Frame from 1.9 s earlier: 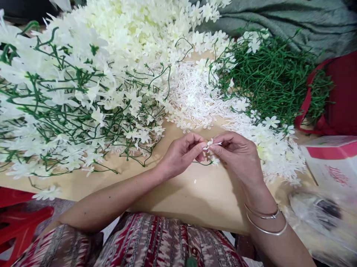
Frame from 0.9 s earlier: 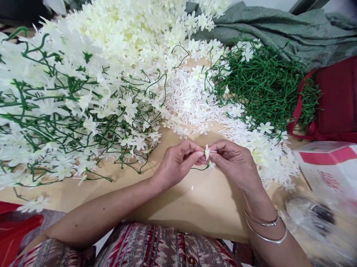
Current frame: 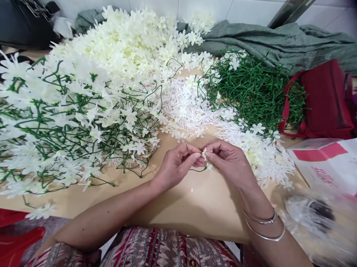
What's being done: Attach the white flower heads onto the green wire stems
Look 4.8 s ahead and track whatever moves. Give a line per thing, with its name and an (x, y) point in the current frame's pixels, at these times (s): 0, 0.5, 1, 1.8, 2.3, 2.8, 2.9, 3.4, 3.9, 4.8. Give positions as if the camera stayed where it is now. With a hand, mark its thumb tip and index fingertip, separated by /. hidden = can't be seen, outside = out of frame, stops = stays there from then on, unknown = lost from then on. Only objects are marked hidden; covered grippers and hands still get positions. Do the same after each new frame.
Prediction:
white flower head: hidden hidden hidden (191, 147) (194, 147) (194, 147) (195, 148) (200, 149) (202, 151) (217, 145)
left hand: (204, 155)/(199, 157) (203, 160)/(197, 155) (158, 142)/(151, 121) (189, 148)/(189, 148) (197, 147)/(194, 149) (199, 149)/(191, 149) (200, 149)/(194, 151) (197, 152)/(201, 151) (196, 157)/(201, 153) (213, 112)/(216, 112)
right hand: (203, 154)/(205, 154) (205, 151)/(204, 148) (202, 138)/(200, 135) (206, 128)/(206, 130) (215, 145)/(219, 145) (202, 155)/(205, 156) (200, 155)/(202, 157) (200, 155)/(201, 162) (202, 153)/(200, 153) (217, 147)/(219, 149)

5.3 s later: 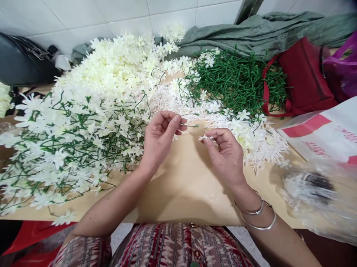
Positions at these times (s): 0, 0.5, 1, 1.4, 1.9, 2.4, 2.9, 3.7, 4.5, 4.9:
white flower head: (204, 138) (193, 147) (194, 149) (194, 148) (193, 151) (191, 152) (190, 154) (191, 152) (190, 156) (190, 158)
green wire stem: (187, 125) (180, 160) (174, 158) (180, 149) (169, 157) (168, 166) (170, 168) (174, 168) (177, 166) (179, 164)
left hand: (182, 115)/(179, 120) (186, 148)/(185, 148) (187, 149)/(187, 149) (184, 147)/(183, 151) (189, 150)/(188, 154) (190, 153)/(189, 155) (192, 154)/(191, 158) (191, 154)/(191, 155) (192, 159)/(195, 156) (174, 141)/(176, 133)
right hand: (203, 139)/(205, 136) (193, 147)/(193, 147) (193, 149)/(195, 149) (192, 150)/(197, 149) (192, 154)/(195, 151) (191, 154)/(194, 153) (188, 156)/(193, 156) (189, 153)/(194, 153) (209, 134)/(207, 133) (213, 133)/(211, 134)

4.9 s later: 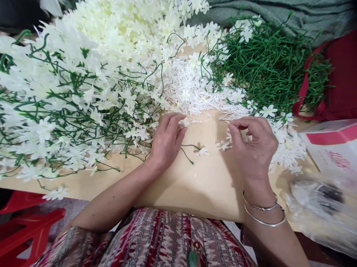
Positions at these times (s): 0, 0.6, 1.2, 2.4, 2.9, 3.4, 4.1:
green wire stem: (184, 148) (184, 148) (184, 148) (184, 148) (204, 159) (196, 142) (196, 150)
white flower head: (185, 122) (204, 126) (218, 130) (225, 132) (228, 129) (211, 139) (208, 142)
left hand: (183, 128)/(187, 119) (207, 125)/(201, 127) (220, 134)/(219, 129) (202, 143)/(206, 142) (204, 161)/(205, 161) (203, 142)/(203, 142) (205, 144)/(205, 143)
right hand: (231, 125)/(229, 126) (217, 135)/(223, 134) (222, 135)/(222, 133) (225, 134)/(226, 133) (223, 132)/(230, 133) (210, 141)/(212, 142) (206, 143)/(212, 140)

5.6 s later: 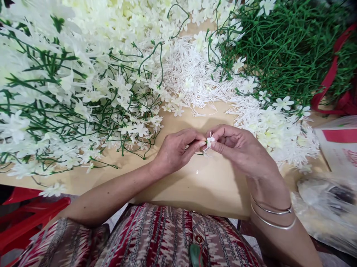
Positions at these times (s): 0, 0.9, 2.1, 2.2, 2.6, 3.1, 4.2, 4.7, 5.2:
green wire stem: hidden hidden hidden hidden hidden hidden (254, 108) (272, 114) (325, 135)
right hand: (206, 143)/(213, 147) (207, 142)/(213, 142) (287, 117)/(286, 116) (284, 124)/(290, 116) (237, 127)/(260, 107) (250, 111)/(250, 103) (245, 121)/(237, 120) (267, 109)/(256, 110) (295, 121)/(294, 100)

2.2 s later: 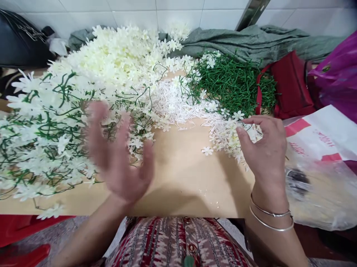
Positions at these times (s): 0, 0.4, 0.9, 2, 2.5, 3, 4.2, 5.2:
green wire stem: hidden hidden hidden (214, 120) (230, 123) (246, 130) (177, 154) (177, 159)
right hand: (238, 129)/(240, 123) (214, 136)/(227, 120) (219, 123)/(218, 118) (213, 130)/(207, 129) (228, 121)/(222, 122) (236, 125)/(231, 113) (201, 114)/(195, 114) (209, 128)/(206, 129)

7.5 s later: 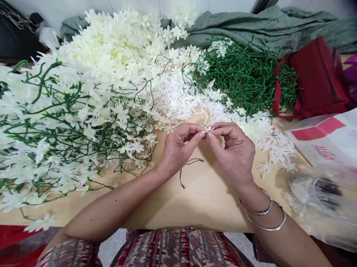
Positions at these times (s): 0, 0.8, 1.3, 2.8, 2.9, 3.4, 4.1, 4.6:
green wire stem: (183, 166) (183, 166) (183, 166) (183, 151) (183, 151) (181, 158) (182, 159) (186, 161)
white flower head: (208, 130) (200, 127) (207, 134) (218, 133) (215, 135) (210, 136) (212, 135) (206, 134)
left hand: (207, 134)/(206, 135) (204, 127)/(196, 129) (207, 136)/(204, 136) (204, 137)/(201, 134) (205, 138)/(202, 134) (208, 141)/(206, 140) (206, 138)/(203, 139) (203, 138)/(203, 139)
right hand: (208, 134)/(210, 136) (211, 132)/(209, 133) (206, 138)/(206, 135) (218, 134)/(221, 133) (216, 136)/(220, 134) (208, 139)/(215, 137) (211, 138)/(215, 136) (205, 137)/(212, 137)

